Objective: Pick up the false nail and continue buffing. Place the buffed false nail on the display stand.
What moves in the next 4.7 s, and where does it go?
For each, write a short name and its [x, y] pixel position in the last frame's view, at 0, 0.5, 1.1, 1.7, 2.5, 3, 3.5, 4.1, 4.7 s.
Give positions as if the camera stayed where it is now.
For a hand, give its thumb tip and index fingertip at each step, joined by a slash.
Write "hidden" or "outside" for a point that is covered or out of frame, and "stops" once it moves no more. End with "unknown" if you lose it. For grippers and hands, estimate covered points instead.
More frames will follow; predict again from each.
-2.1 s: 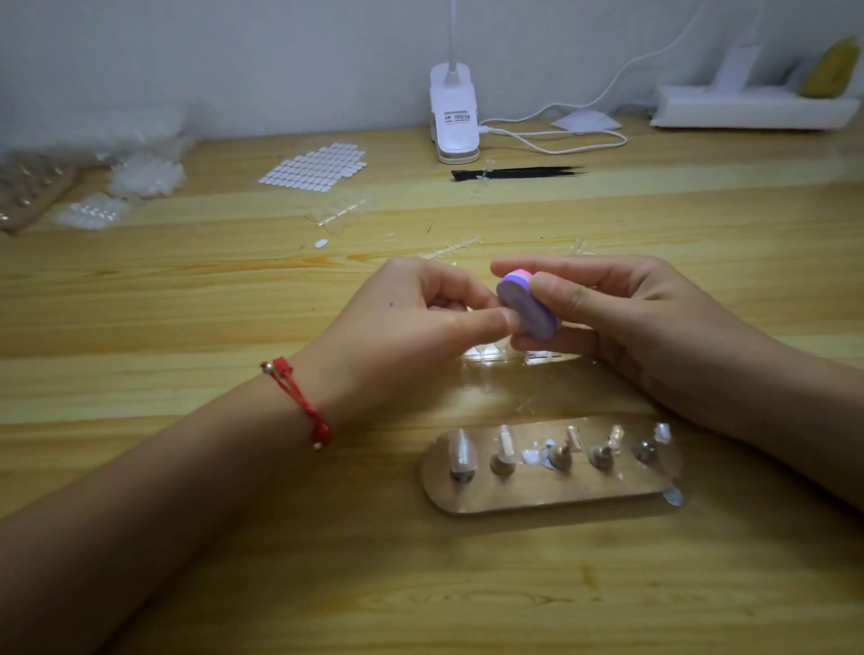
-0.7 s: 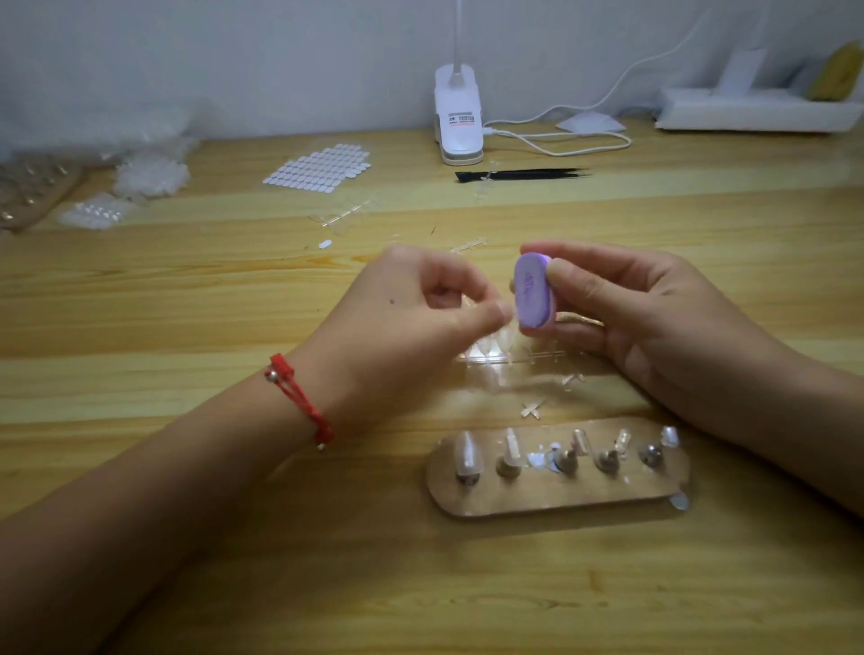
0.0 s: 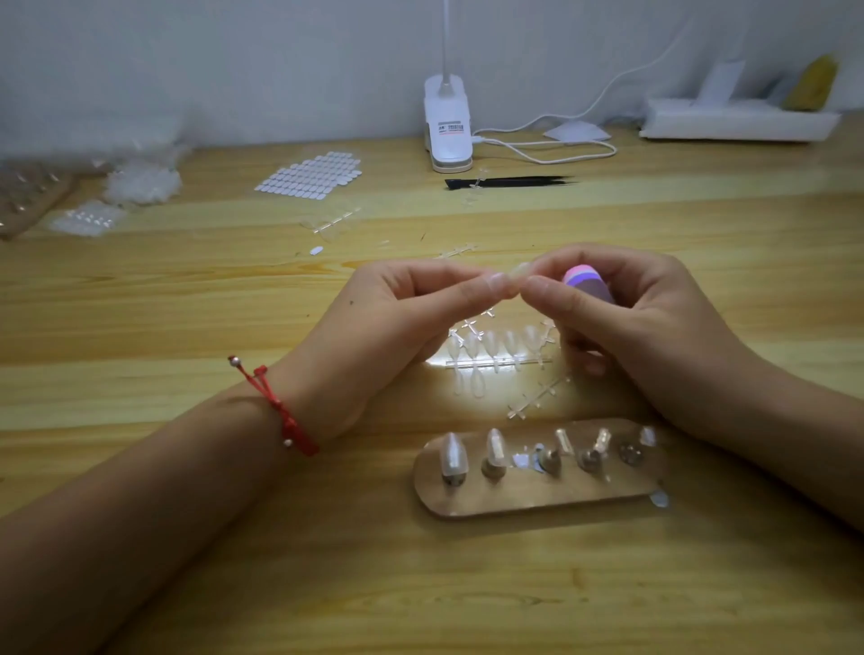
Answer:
purple and pink nail buffer: [587, 285] [580, 297] [596, 292] [596, 289] [595, 291] [597, 289] [597, 289] [607, 268] [619, 261]
clear false nail: [518, 274] [524, 289] [524, 288] [566, 433] [563, 440] stops
clear plastic strip of false nails: [489, 361] [489, 361] [489, 361] [489, 361] [489, 361] [489, 361] [489, 361] [522, 299] [538, 291]
left hand: [512, 282]/[529, 287] [529, 301]/[518, 252] [567, 330]/[553, 267] [600, 469]/[574, 425] [600, 471]/[566, 437] [487, 363]/[476, 316] [500, 398]/[480, 330] [538, 356]/[490, 246] [515, 273]/[508, 283]
right hand: [529, 284]/[515, 292] [518, 298]/[515, 321] [562, 263]/[535, 263] [579, 221]/[558, 276] [572, 225]/[558, 280] [573, 221]/[563, 277] [579, 221]/[565, 274] [543, 294]/[517, 243] [549, 279]/[543, 233]

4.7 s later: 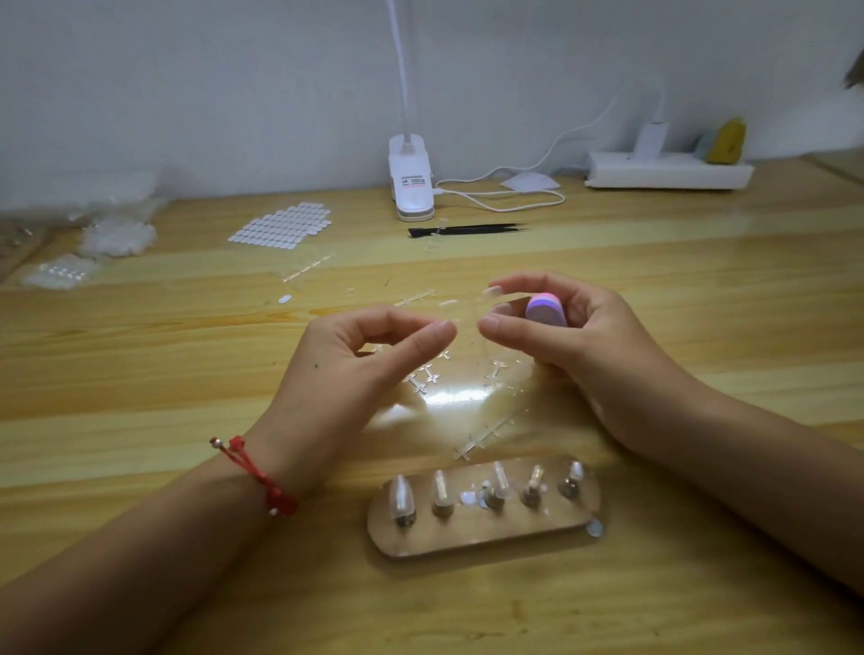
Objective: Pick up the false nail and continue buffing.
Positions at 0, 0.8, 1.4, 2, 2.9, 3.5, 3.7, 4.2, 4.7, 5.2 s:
purple and pink nail buffer: [545, 313] [530, 325] [527, 327] [526, 305] [453, 363] [468, 348] [470, 369] [468, 353] stops
clear false nail: [458, 325] [458, 340] [459, 349] [437, 317] [446, 345] [465, 371] [455, 352] [463, 351] [452, 333] [456, 340]
clear plastic strip of false nails: [483, 338] [480, 361] [480, 374] [456, 409] stops
left hand: [453, 327]/[454, 333] [452, 350]/[459, 350] [460, 362]/[448, 373] [431, 325]/[435, 328] [439, 343]/[446, 364] [461, 360]/[455, 385] [455, 346]/[447, 375] [455, 346]/[454, 371] [448, 331]/[443, 350] [451, 341]/[446, 365]
right hand: [484, 331]/[482, 288] [485, 352]/[477, 312] [476, 377]/[475, 328] [523, 290]/[479, 277] [468, 346]/[439, 327] [479, 334]/[446, 317] [466, 352]/[430, 339] [472, 334]/[437, 319] [477, 334]/[449, 316] [478, 337]/[450, 320]

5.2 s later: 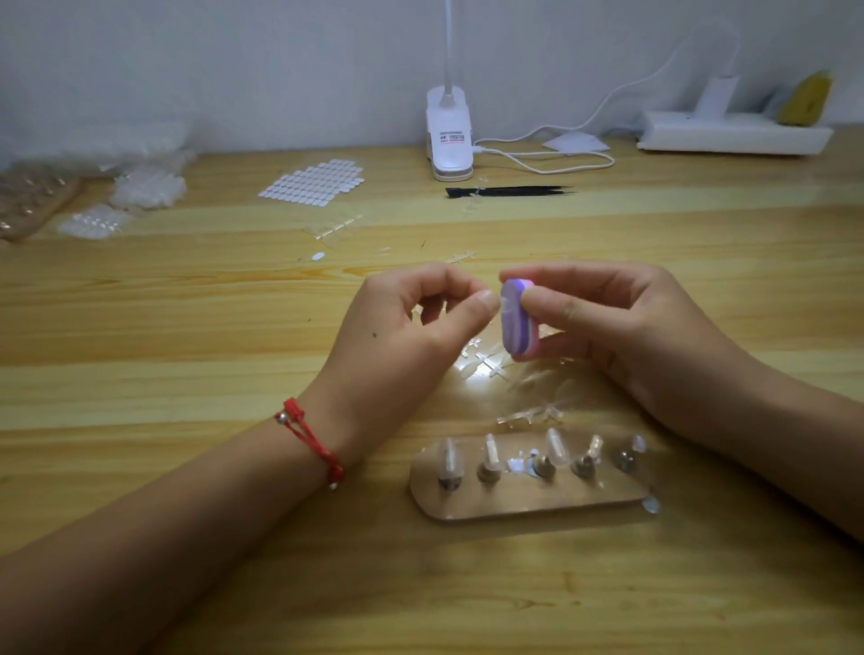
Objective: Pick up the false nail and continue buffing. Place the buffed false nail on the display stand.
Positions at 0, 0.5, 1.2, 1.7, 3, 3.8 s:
purple and pink nail buffer: [518, 317] [528, 320] [578, 282] [595, 306] [593, 327] [606, 289]
clear false nail: [504, 301] [513, 319] [524, 276] [534, 307] [592, 445] [592, 445]
clear plastic strip of false nails: [499, 374] [499, 374] [499, 374] [499, 374] [505, 376] [531, 297]
left hand: [502, 300]/[497, 325] [513, 313]/[509, 338] [528, 293]/[533, 292] [560, 332]/[544, 290] [464, 230]/[466, 230] [500, 308]/[500, 299]
right hand: [536, 296]/[503, 277] [523, 303]/[494, 284] [531, 291]/[518, 299] [560, 268]/[528, 294] [512, 387]/[529, 345] [538, 315]/[541, 267]

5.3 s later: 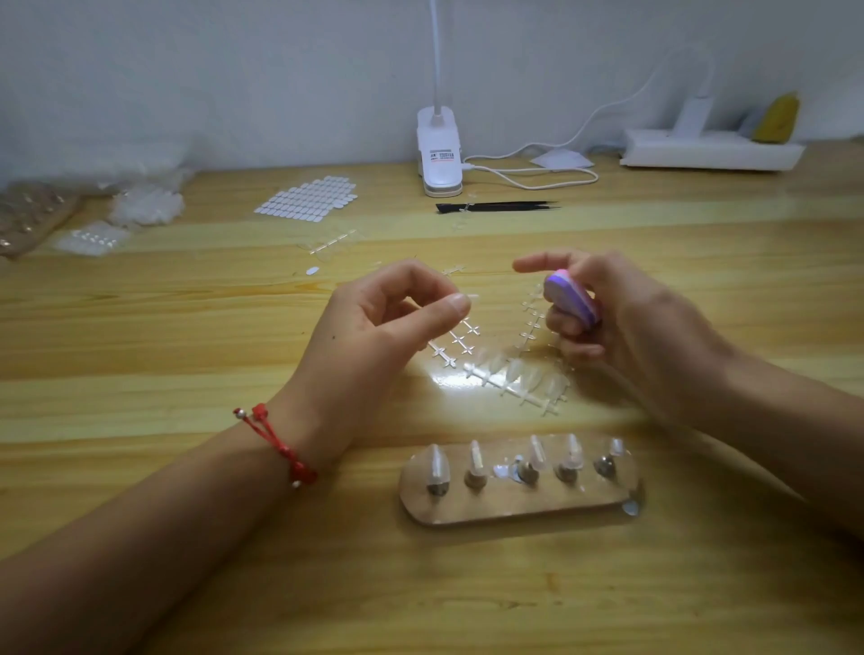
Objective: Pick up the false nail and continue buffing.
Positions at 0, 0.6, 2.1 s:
purple and pink nail buffer: [571, 298] [504, 309] [564, 305]
clear false nail: [471, 297] [495, 318] [501, 308]
left hand: [472, 299]/[462, 311] [495, 315]/[490, 331] [503, 309]/[509, 330]
right hand: [550, 261]/[507, 264] [523, 293]/[485, 279] [505, 298]/[495, 313]

